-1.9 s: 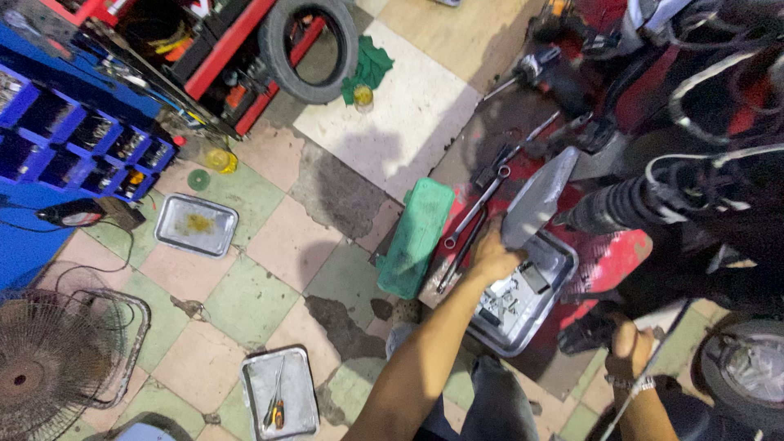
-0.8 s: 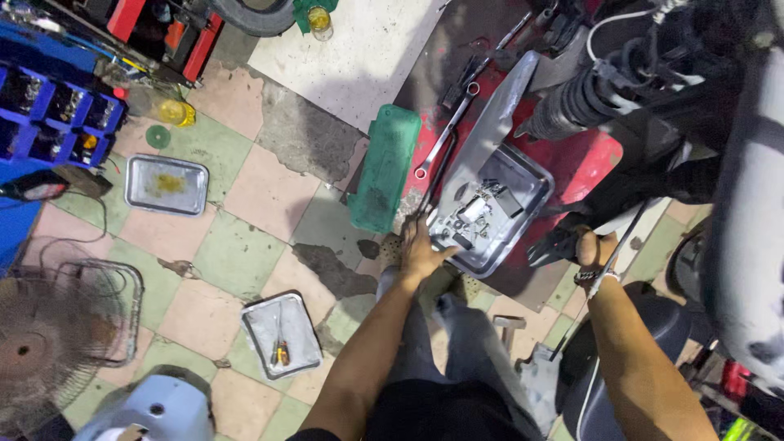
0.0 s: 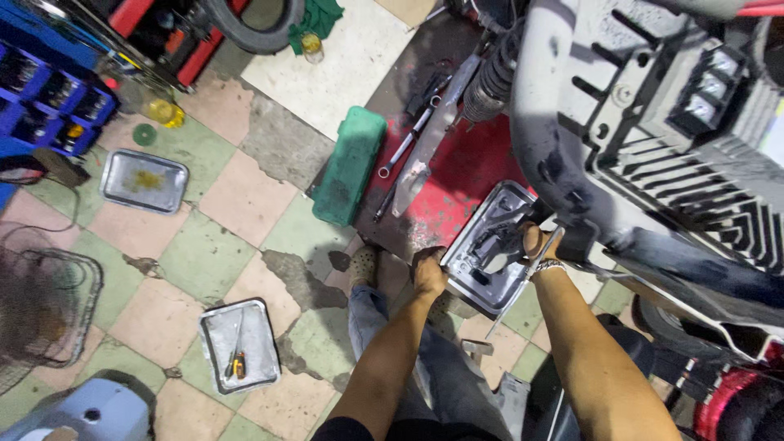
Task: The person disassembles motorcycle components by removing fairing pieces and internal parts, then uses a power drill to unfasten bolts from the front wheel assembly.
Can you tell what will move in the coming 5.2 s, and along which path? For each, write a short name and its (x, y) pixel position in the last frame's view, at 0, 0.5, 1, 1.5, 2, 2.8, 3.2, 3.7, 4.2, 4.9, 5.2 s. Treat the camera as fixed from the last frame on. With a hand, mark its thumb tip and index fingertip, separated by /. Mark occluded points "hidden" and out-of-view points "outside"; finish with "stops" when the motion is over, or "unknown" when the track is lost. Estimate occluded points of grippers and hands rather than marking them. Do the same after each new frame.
grey U-shaped swingarm: (439, 129) (450, 119) (470, 173) (424, 243) (358, 323) (248, 266) (268, 207) (262, 202) stops
left hand: (446, 265)/(445, 246) (446, 146)/(416, 101) (396, 238)/(383, 187) (320, 301)/(312, 253) (261, 404)/(254, 350) (139, 358)/(142, 355) (209, 340)/(210, 336) (238, 344)/(242, 338) (217, 319)/(252, 314) (345, 318)/(357, 320) (368, 252)/(371, 252)
right hand: (522, 220)/(525, 223) (517, 256)/(525, 256) (479, 294)/(494, 293) (410, 355)/(419, 356) (366, 428)/(370, 427) (285, 320)/(291, 338) (271, 258)/(278, 265) (245, 283)/(250, 281) (265, 334)/(264, 330) (376, 367)/(378, 361) (372, 287)/(372, 281)

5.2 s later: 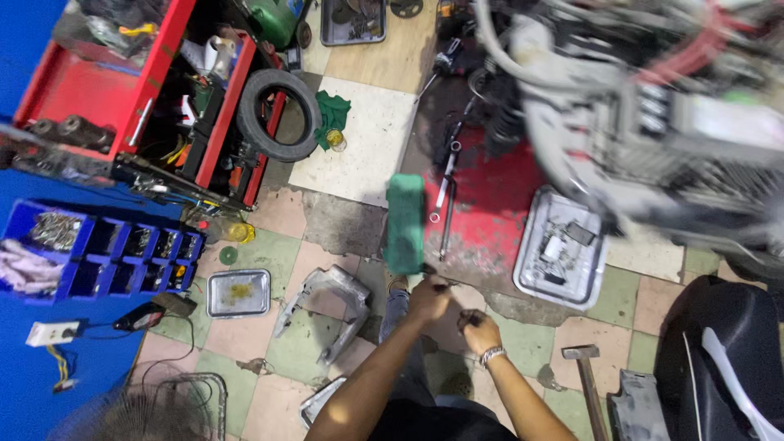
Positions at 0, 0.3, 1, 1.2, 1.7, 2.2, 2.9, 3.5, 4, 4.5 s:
long steel axle bolt: (464, 115) (464, 115) (464, 115) (464, 115) (464, 115) (464, 115) (417, 121) (519, 238) (628, 364) (666, 348)
silver ring wrench: (445, 183) (444, 173) (447, 181) (457, 205) (464, 221) (464, 215) (447, 224) stops
dark slim metal bar tool: (447, 218) (447, 218) (460, 201) (462, 217) (473, 227) (471, 220) (457, 227) stops
left hand: (449, 290)/(450, 290) (446, 225)/(437, 221) (443, 222)/(440, 204) (424, 180)/(425, 178) (446, 171)/(437, 151) (438, 163)/(438, 143) (403, 148)/(403, 153) (484, 304)/(483, 302) (578, 273)/(576, 269) (567, 258)/(564, 256)
right hand: (463, 321)/(461, 316) (447, 249)/(455, 248) (460, 217)/(448, 222) (446, 216)/(447, 228) (452, 238)/(461, 252) (452, 233)/(464, 239) (429, 207)/(433, 211) (507, 282)/(501, 298) (634, 392)/(619, 410) (672, 374)/(656, 387)

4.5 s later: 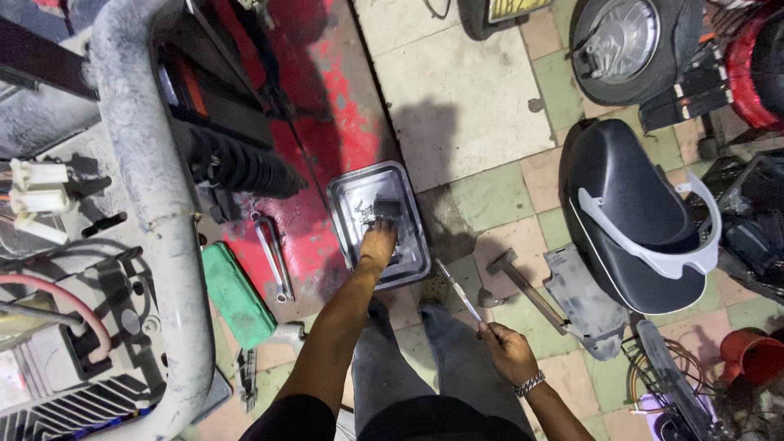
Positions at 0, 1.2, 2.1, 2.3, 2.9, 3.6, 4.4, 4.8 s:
long steel axle bolt: (467, 303) (441, 364) (432, 374) (435, 388) (436, 367) (439, 390) (438, 396) (440, 383)
small steel axle nut: hidden (389, 279) (378, 289) (380, 291) (386, 298) (380, 293) stops
left hand: (391, 233)/(390, 231) (389, 269)/(381, 280) (384, 271)/(376, 287) (386, 267)/(368, 290) (382, 291)/(387, 282) (390, 274)/(362, 291) (382, 273)/(363, 290) (382, 270)/(370, 290)
right hand: (481, 325)/(481, 337) (464, 362)/(471, 354) (460, 369)/(465, 359) (460, 377)/(466, 361) (465, 363)/(468, 367) (465, 378)/(473, 365) stops

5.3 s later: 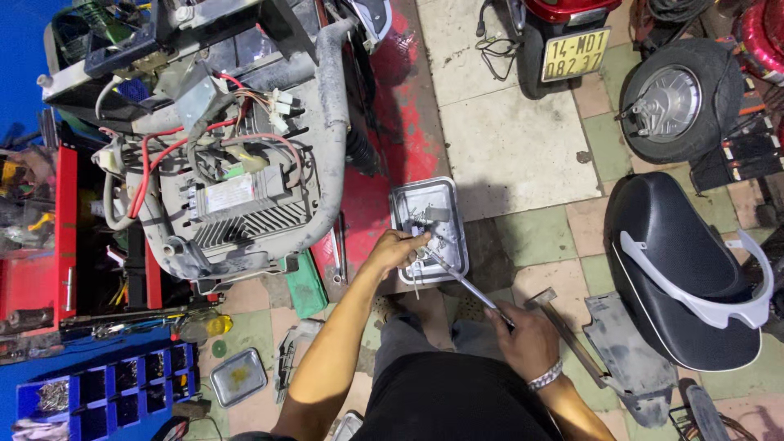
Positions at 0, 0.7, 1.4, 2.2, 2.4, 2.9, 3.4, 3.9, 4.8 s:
long steel axle bolt: (468, 285) (460, 291) (462, 296) (466, 299) (464, 300) (464, 308) (462, 299) (463, 310) (470, 304)
small steel axle nut: (424, 249) (426, 247) (426, 253) (422, 271) (418, 274) (420, 274) (417, 269) (419, 271) (424, 269)
left hand: (429, 238)/(420, 253) (424, 239)/(428, 244) (431, 243)/(428, 253) (423, 249)/(408, 270) (424, 257)/(408, 277) (426, 257)/(408, 274) (414, 253)/(406, 268) (424, 251)/(400, 273) (426, 254)/(421, 275)
right hand: (489, 310)/(495, 303) (485, 318)/(482, 336) (495, 326)/(493, 346) (503, 331)/(500, 310) (506, 328)/(498, 308) (483, 328)/(486, 329) (490, 328)/(498, 321) (501, 333)/(507, 352) (502, 333)/(508, 320)

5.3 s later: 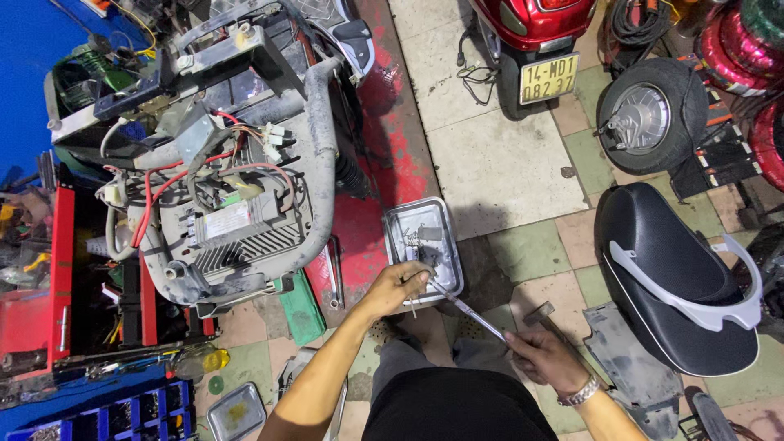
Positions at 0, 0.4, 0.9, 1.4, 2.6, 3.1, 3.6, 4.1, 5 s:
long steel axle bolt: (473, 315) (470, 299) (471, 308) (467, 304) (463, 321) (460, 322) (456, 324) (456, 317) (472, 292)
small steel axle nut: (429, 279) (423, 269) (425, 273) (423, 272) (416, 287) (413, 289) (413, 291) (412, 286) (409, 283)
left hand: (425, 274)/(429, 278) (428, 254)/(419, 281) (433, 258)/(419, 279) (431, 251)/(420, 278) (421, 273)/(404, 290) (419, 265)/(400, 290) (418, 268)/(397, 291) (413, 262)/(396, 289) (411, 271)/(420, 268)
right hand: (507, 334)/(512, 357) (505, 331)/(512, 315) (501, 337)/(508, 323) (503, 338)/(507, 326) (498, 352)/(502, 342) (492, 353)/(499, 347) (490, 350)/(482, 366) (486, 347)/(488, 335) (496, 333)/(500, 316)

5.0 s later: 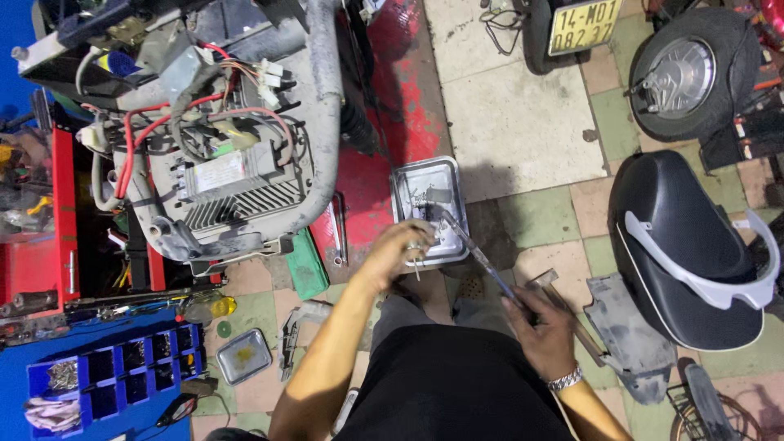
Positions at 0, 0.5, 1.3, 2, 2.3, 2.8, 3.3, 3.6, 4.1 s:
long steel axle bolt: (483, 260) (476, 258) (456, 290) (466, 287) (440, 265) (414, 259) (411, 263) stops
small steel axle nut: (416, 247) (422, 236) (463, 261) (476, 261) (516, 246) (504, 258) (507, 258) (501, 263) (496, 261)
left hand: (420, 235)/(429, 232) (461, 232)/(462, 207) (454, 242)/(473, 243) (458, 243)/(470, 235) (472, 252)/(469, 240) (461, 266)/(458, 251) (457, 269)/(454, 260) (454, 269)/(450, 262) (454, 269)/(449, 264)
right hand: (505, 303)/(510, 287) (492, 305)/(487, 294) (491, 273)/(487, 249) (478, 272)/(484, 250) (520, 255)/(522, 241) (506, 274)/(506, 246) (511, 269)/(509, 248) (505, 274)/(504, 248) (496, 273)/(498, 254)

